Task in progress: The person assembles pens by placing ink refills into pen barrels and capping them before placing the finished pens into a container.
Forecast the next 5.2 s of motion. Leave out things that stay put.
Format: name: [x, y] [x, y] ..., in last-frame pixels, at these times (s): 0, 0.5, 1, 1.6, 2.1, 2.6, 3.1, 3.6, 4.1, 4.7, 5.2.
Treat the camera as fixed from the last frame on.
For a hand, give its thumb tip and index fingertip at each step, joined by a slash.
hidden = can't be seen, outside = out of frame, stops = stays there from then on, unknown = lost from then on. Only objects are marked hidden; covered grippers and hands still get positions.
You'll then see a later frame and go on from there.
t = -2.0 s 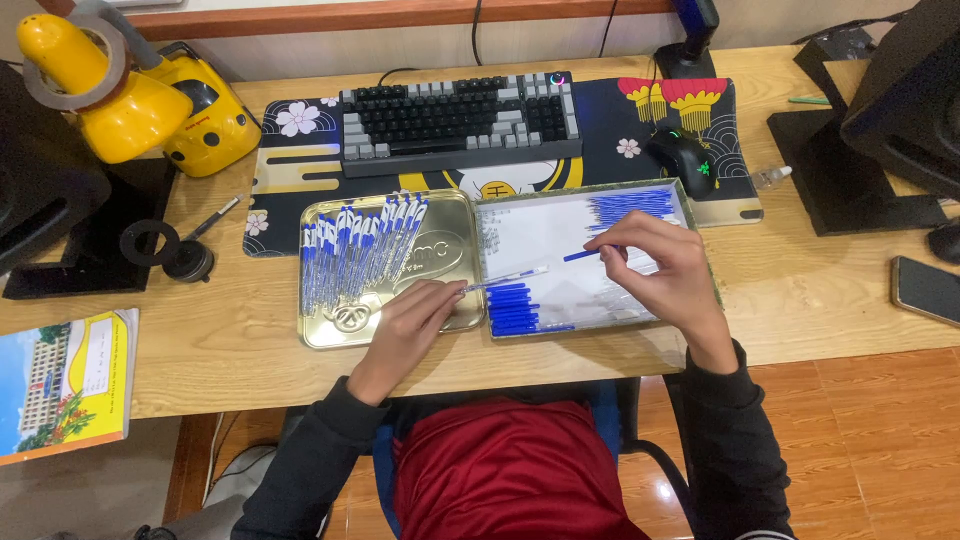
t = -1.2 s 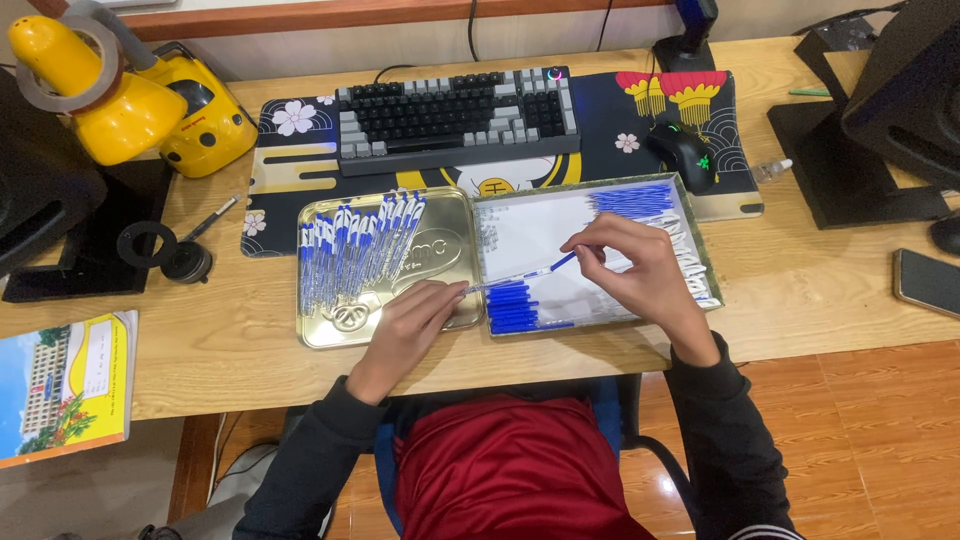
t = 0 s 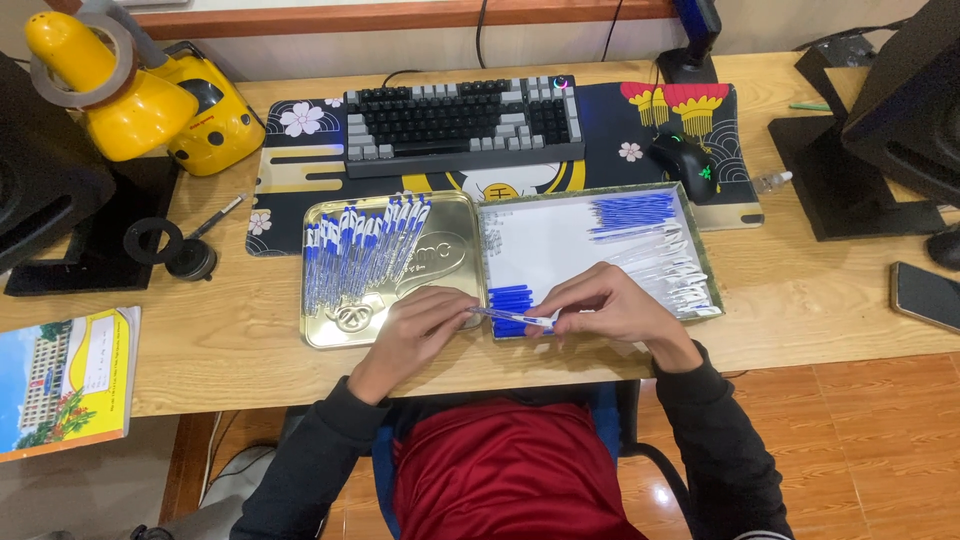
clear pen barrel with white clip: [507, 315] [513, 312] [516, 304] [511, 315] [508, 304] [415, 232] [409, 240] [409, 241] hidden hidden hidden
clear pen barrel with white clip: hidden hidden hidden hidden hidden hidden hidden [626, 273] [498, 305] [460, 251] [465, 256]
left hand: [469, 313]/[476, 306] [470, 312]/[478, 304] [472, 314]/[479, 310] [471, 317]/[479, 310] [470, 313]/[474, 307] [407, 274]/[411, 275] [398, 262]/[381, 258] [395, 264]/[388, 255] [487, 323]/[499, 307] [418, 274]/[422, 267] [425, 274]/[429, 270]
right hand: [548, 333]/[527, 319] [540, 328]/[529, 314] [550, 324]/[521, 292] [556, 332]/[524, 316] [530, 310]/[515, 291] [561, 258]/[552, 228] [616, 283]/[612, 272] [617, 283]/[613, 280] [497, 318]/[496, 311] [515, 260]/[510, 263] [512, 280]/[507, 273]

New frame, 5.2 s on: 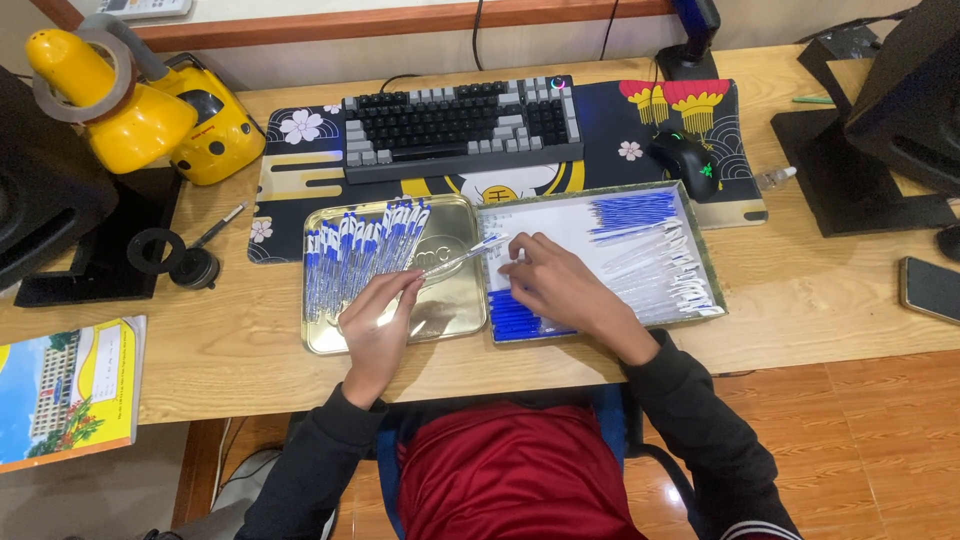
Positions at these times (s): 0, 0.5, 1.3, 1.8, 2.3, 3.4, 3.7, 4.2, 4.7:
clear pen barrel with white clip: [461, 260] [461, 258] [468, 261] [468, 261] [471, 264] [484, 278] [498, 292] [485, 297] [486, 298]
small metal pen spring: hidden hidden hidden [549, 249] [541, 246] [519, 269] hidden hidden hidden
left hand: [421, 278]/[425, 274] [422, 278]/[425, 273] [425, 281]/[429, 277] [425, 282]/[429, 275] [427, 282]/[430, 277] [436, 291]/[440, 288] [460, 314]/[467, 291] [462, 313]/[475, 304] [461, 312]/[474, 303]
right hand: [509, 282]/[505, 275] [512, 284]/[506, 274] [535, 267]/[523, 255] [564, 253]/[552, 240] [547, 257]/[537, 246] [539, 273]/[526, 263] [537, 288]/[528, 273] [599, 241]/[594, 225] [611, 234]/[609, 227]

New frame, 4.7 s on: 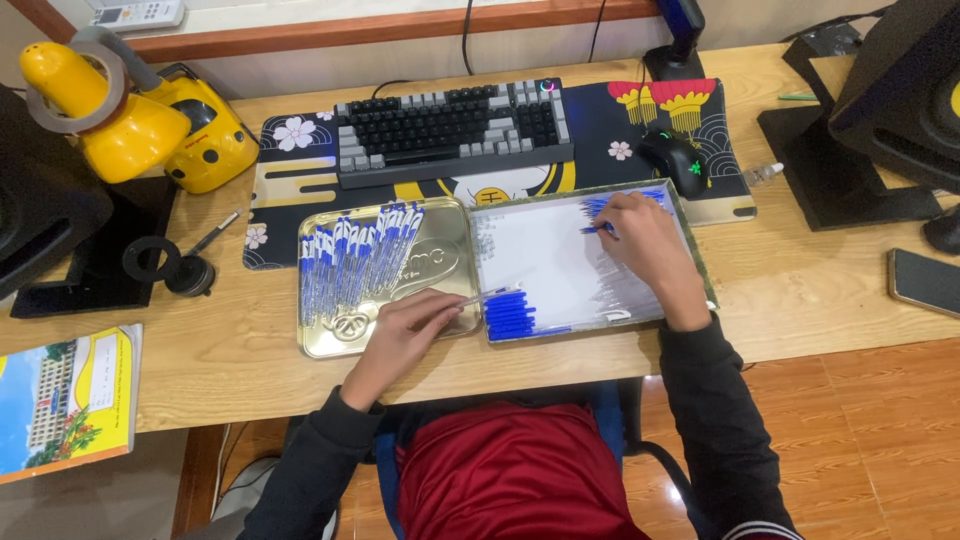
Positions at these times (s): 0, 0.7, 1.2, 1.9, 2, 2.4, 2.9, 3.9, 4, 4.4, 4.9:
clear pen barrel with white clip: [480, 299] [477, 289] [481, 285] [494, 283] [493, 285] [492, 291] [471, 274] stops
blue ink refill: [600, 228] [605, 229] [599, 235] [570, 258] [567, 261] [518, 285] hidden hidden hidden hidden hidden
blue pen plunger: hidden hidden hidden hidden hidden hidden hidden hidden [500, 301] [506, 300] [543, 253]
left hand: [455, 313]/[468, 304] [454, 311]/[468, 299] [453, 308]/[464, 295] [451, 307]/[465, 296] [452, 309]/[465, 298] [452, 310]/[465, 299] [448, 304]/[458, 294] [443, 299]/[453, 289] stops
right hand: [603, 233]/[601, 227] [606, 233]/[604, 228] [584, 248]/[568, 247] [566, 268]/[551, 276] [558, 268]/[545, 277] [545, 283]/[548, 290] [568, 285]/[559, 247] [513, 306]/[505, 294] [512, 307]/[503, 296] [512, 304]/[505, 298] [558, 248]/[545, 247]

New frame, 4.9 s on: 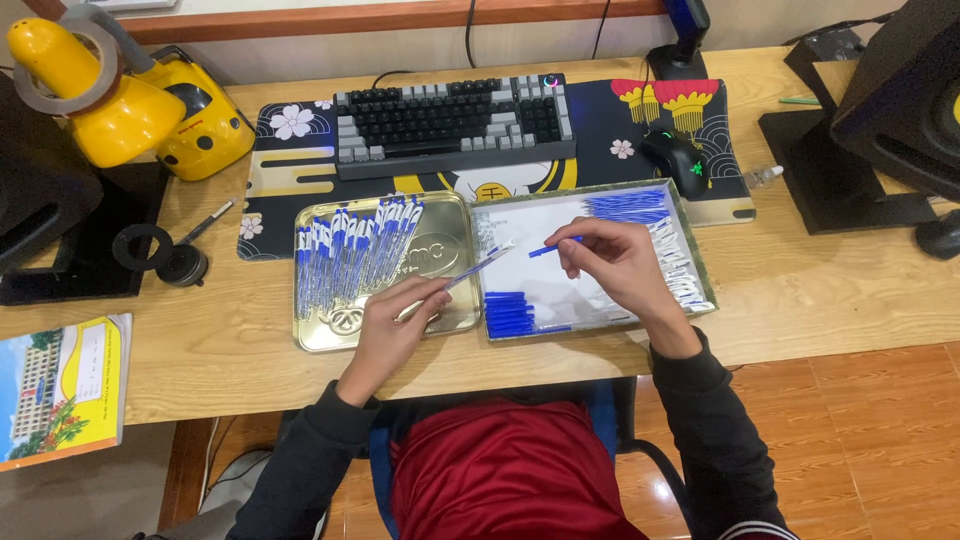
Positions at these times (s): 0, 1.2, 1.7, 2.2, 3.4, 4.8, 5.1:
clear pen barrel with white clip: [473, 270] [483, 276] [483, 274] [478, 266] [482, 289] [489, 298] [495, 297]
blue pen plunger: [546, 249] [539, 247] [543, 245] [543, 241] [512, 281] hidden hidden
right hand: [561, 245]/[548, 243] [551, 238]/[542, 245] [556, 236]/[546, 243] [553, 239]/[545, 239] [529, 278]/[506, 276] [522, 311]/[509, 303] [514, 307]/[505, 294]

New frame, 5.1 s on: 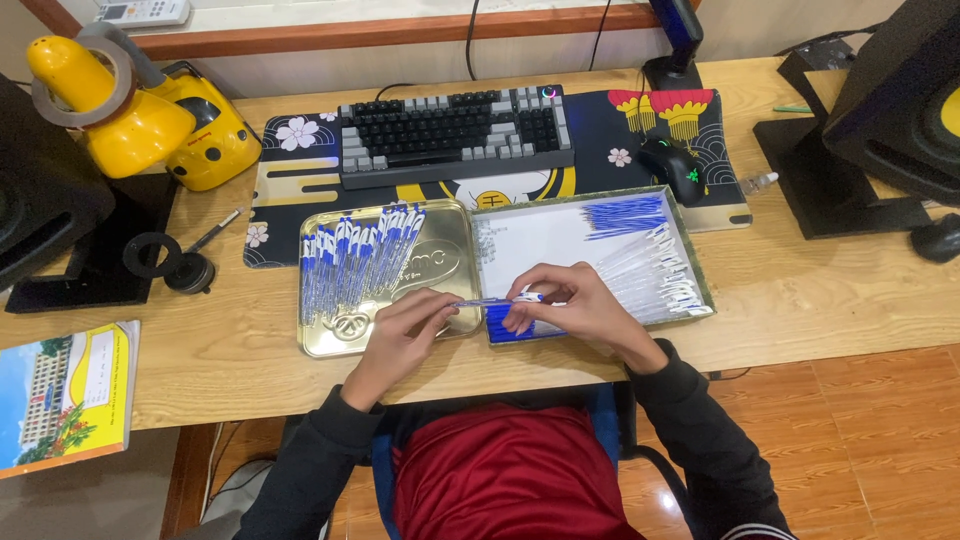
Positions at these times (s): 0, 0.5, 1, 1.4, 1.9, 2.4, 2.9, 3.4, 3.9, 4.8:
clear pen barrel with white clip: [495, 301] [438, 247] [412, 254] [412, 251] [414, 250] [418, 247] hidden hidden hidden hidden
clear pen barrel with white clip: hidden hidden hidden hidden [641, 272] [646, 270] [503, 313] [494, 291] [488, 273] [458, 251]
left hand: [452, 308]/[463, 301] [419, 289]/[426, 277] [410, 288]/[400, 268] [410, 288]/[404, 266] [409, 286]/[410, 268] [418, 284]/[428, 273] [502, 333]/[511, 305] [465, 302]/[460, 282] [444, 286]/[446, 274] [403, 260]/[413, 255]
right hand: [513, 311]/[504, 299] [521, 281]/[506, 238] [577, 244]/[572, 238] [601, 290]/[597, 285] [628, 277]/[623, 274] [624, 271]/[616, 264] [517, 323]/[507, 324] [512, 306]/[498, 286] [527, 276]/[506, 261] [596, 239]/[592, 231]

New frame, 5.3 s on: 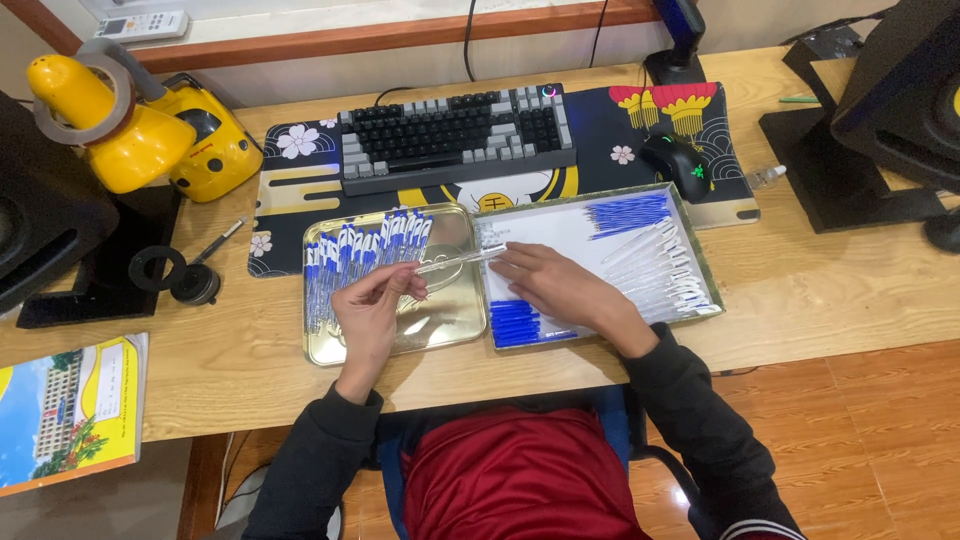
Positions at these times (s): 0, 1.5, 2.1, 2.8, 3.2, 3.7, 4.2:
clear pen barrel with white clip: [462, 260] [468, 264] [467, 264] [466, 261] [470, 266] [481, 266] [472, 257]
small metal pen spring: hidden hidden [522, 250] [499, 255] hidden hidden hidden
left hand: [406, 268]/[416, 263] [411, 271]/[419, 264] [411, 271]/[420, 265] [414, 273]/[417, 262] [421, 277]/[423, 265] [452, 291]/[454, 276] [444, 288]/[446, 270]
right hand: [512, 288]/[495, 268] [521, 265]/[520, 259] [523, 248]/[517, 238] [522, 252]/[512, 246] [519, 261]/[510, 251] [514, 274]/[503, 238] [546, 263]/[548, 263]

